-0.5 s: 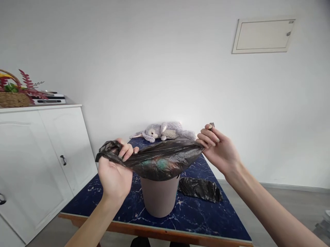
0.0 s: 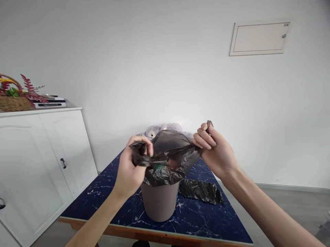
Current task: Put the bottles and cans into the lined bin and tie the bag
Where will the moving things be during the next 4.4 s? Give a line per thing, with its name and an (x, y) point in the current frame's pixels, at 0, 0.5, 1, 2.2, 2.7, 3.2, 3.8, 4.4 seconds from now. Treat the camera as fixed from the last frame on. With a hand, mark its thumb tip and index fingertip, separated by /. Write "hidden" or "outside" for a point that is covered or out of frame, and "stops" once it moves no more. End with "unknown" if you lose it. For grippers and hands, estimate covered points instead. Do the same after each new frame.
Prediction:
black trash bag filled with bottles and cans: (166, 161) (177, 178) (167, 163) (148, 164) (148, 163) (149, 166) (153, 165) (154, 171)
left hand: (153, 155)/(152, 149) (179, 160)/(184, 161) unknown
right hand: (206, 122)/(205, 132) (190, 137)/(177, 145) (163, 178)/(164, 153) (136, 171)/(146, 175) (142, 154)/(146, 164) (160, 142)/(158, 151) (153, 159)/(156, 166) (165, 149)/(160, 155)

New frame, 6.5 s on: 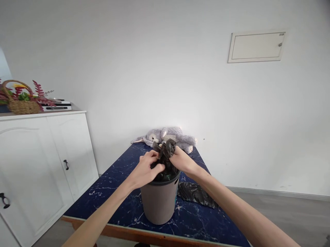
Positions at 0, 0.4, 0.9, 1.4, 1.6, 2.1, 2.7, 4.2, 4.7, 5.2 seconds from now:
black trash bag filled with bottles and cans: (166, 165) (166, 167) (163, 170) (160, 170) (159, 170) (155, 172) (157, 171) hidden (199, 162) (199, 172)
left hand: (163, 164)/(163, 169) (163, 159)/(167, 164) (157, 157)/(159, 163) (157, 152)/(160, 164) (161, 153)/(159, 161) (154, 153)/(152, 157) (144, 153)/(142, 151) (124, 197)/(125, 197) (126, 197)/(126, 197) (127, 196)/(127, 198)
right hand: (161, 152)/(161, 158) (161, 152)/(161, 158) (165, 161)/(161, 161) (170, 157)/(164, 160) (169, 158)/(160, 160) (165, 175)/(154, 169) (166, 175)/(163, 174) unknown

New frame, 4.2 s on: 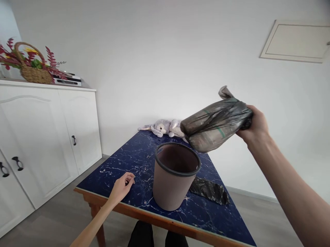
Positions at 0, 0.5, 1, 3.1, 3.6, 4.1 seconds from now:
black trash bag filled with bottles and cans: hidden (212, 156) (208, 166) (212, 166) stops
empty black trash bag: (209, 190) (209, 190) (209, 190) (205, 227) (214, 236) outside
left hand: (134, 178)/(135, 178) (135, 178)/(135, 179) (137, 178)/(136, 179) (173, 212)/(172, 206) (165, 204)/(165, 200) outside

